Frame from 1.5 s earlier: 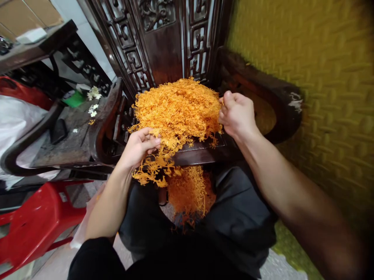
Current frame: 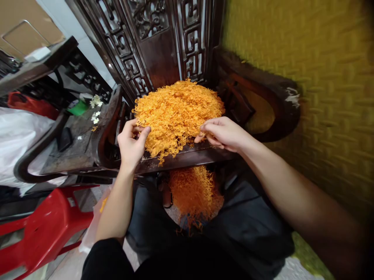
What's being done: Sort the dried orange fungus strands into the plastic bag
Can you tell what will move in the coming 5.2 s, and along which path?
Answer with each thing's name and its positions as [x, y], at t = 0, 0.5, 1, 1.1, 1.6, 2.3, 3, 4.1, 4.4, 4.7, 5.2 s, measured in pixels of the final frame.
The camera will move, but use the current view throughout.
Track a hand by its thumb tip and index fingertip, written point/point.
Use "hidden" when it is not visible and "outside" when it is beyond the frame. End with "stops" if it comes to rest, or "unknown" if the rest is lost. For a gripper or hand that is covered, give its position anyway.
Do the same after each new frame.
bunch of orange strands: [161, 142] [180, 142] [172, 150] [168, 136] [168, 139] [169, 140] [180, 140] [173, 142] [177, 144] [171, 147] [173, 142]
left hand: [150, 128]/[142, 122] [180, 135]/[177, 140] [169, 124]/[167, 130] [153, 115]/[153, 121] [154, 117]/[156, 120] [154, 125]/[146, 122] [186, 139]/[182, 137] [174, 129]/[171, 132] [183, 133]/[172, 136] [172, 134]/[160, 136] [171, 128]/[165, 132]
right hand: [199, 129]/[204, 136] [195, 120]/[192, 121] [203, 102]/[206, 106] [201, 111]/[198, 109] [183, 116]/[187, 133] [186, 116]/[191, 124] [179, 125]/[179, 128] [170, 139]/[170, 125] [174, 124]/[181, 135] [218, 85]/[214, 102] [185, 122]/[181, 112]

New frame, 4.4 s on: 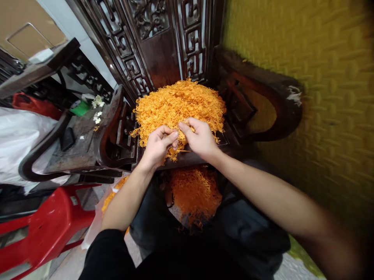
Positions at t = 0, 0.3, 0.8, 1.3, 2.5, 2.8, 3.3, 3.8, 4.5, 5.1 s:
bunch of orange strands: [178, 143] [172, 146] [174, 141] [175, 144] [177, 147] [170, 139] [171, 140] [182, 139] [82, 117] [175, 151]
left hand: [183, 132]/[173, 135] [172, 133]/[161, 134] [172, 127]/[166, 131] [173, 130]/[161, 134] [182, 136]/[172, 142] [153, 110]/[153, 122] [155, 120]/[156, 118] [177, 133]/[174, 139] [85, 107]/[106, 108] [167, 128]/[170, 133]
right hand: [175, 123]/[182, 135] [219, 84]/[214, 101] [185, 121]/[182, 111] [202, 102]/[205, 110] [216, 87]/[212, 99] [198, 105]/[196, 104] [181, 126]/[187, 132] [196, 108]/[199, 116] [191, 118]/[190, 122] [177, 138]/[176, 136]

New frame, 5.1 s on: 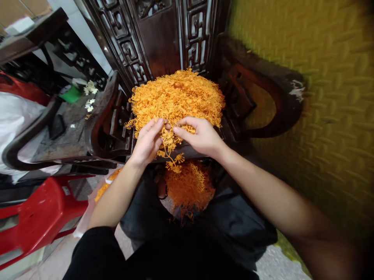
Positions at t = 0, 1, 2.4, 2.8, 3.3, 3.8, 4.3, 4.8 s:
bunch of orange strands: [170, 143] [173, 147] [165, 132] [163, 135] [158, 135] [161, 138] [165, 143] [168, 145]
left hand: [163, 118]/[166, 124] [174, 123]/[169, 137] [143, 118]/[142, 123] [141, 118]/[140, 122] [134, 115]/[133, 122] [153, 113]/[160, 122] [166, 122]/[167, 126] [175, 131]/[167, 134]
right hand: [173, 130]/[172, 128] [178, 126]/[181, 121] [189, 132]/[193, 132] [186, 146]/[186, 143] [175, 141]/[169, 132] [185, 127]/[177, 124] [169, 135]/[165, 122] [176, 118]/[182, 126]

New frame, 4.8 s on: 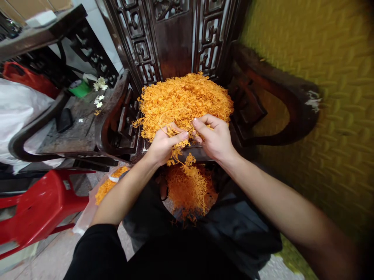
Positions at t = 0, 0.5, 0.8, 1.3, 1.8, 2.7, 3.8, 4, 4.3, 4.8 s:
bunch of orange strands: [181, 145] [175, 138] [181, 137] [165, 136] [182, 137] [178, 134] [171, 142] [172, 143] [165, 144] [179, 139]
small handful of orange sprigs: hidden hidden hidden [220, 129] [206, 135] [197, 131] [198, 140] [191, 142] [191, 139] [190, 133]
left hand: [191, 131]/[180, 133] [178, 119]/[170, 124] [181, 119]/[175, 125] [159, 109]/[156, 118] [167, 119]/[176, 115] [183, 122]/[178, 131] [161, 106]/[162, 122] [159, 107]/[162, 121] [152, 110]/[154, 121] [176, 126]/[173, 124]
right hand: [193, 118]/[196, 127] [180, 130]/[182, 120] [175, 140]/[177, 124] [201, 125]/[203, 124] [199, 129]/[194, 126] [180, 134]/[190, 142] [190, 138]/[196, 137] [184, 141]/[176, 129] [168, 147]/[164, 133] [173, 129]/[177, 132]

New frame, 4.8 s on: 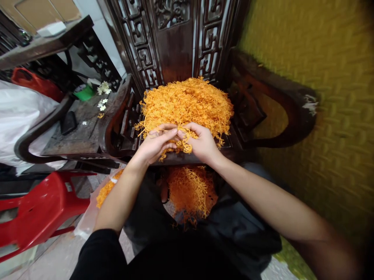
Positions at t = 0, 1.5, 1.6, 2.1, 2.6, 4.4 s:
bunch of orange strands: [181, 142] [167, 140] [167, 140] [167, 146] [167, 149] [162, 147]
small handful of orange sprigs: [192, 135] [200, 142] [201, 142] [194, 136] [194, 136] hidden
left hand: [179, 129]/[175, 126] [168, 129]/[159, 130] [168, 129]/[159, 131] [182, 133]/[179, 128] [185, 138]/[182, 138] [185, 137]/[177, 137]
right hand: [176, 132]/[179, 134] [187, 138]/[184, 133] [186, 137]/[185, 136] [179, 132]/[183, 141] [179, 132]/[177, 127] [179, 149]/[177, 149]

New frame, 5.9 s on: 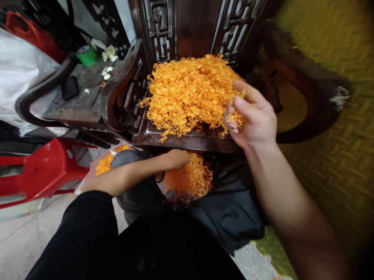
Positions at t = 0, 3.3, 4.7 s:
left hand: [182, 163]/[184, 166] [168, 99]/[172, 90] [190, 96]/[187, 103]

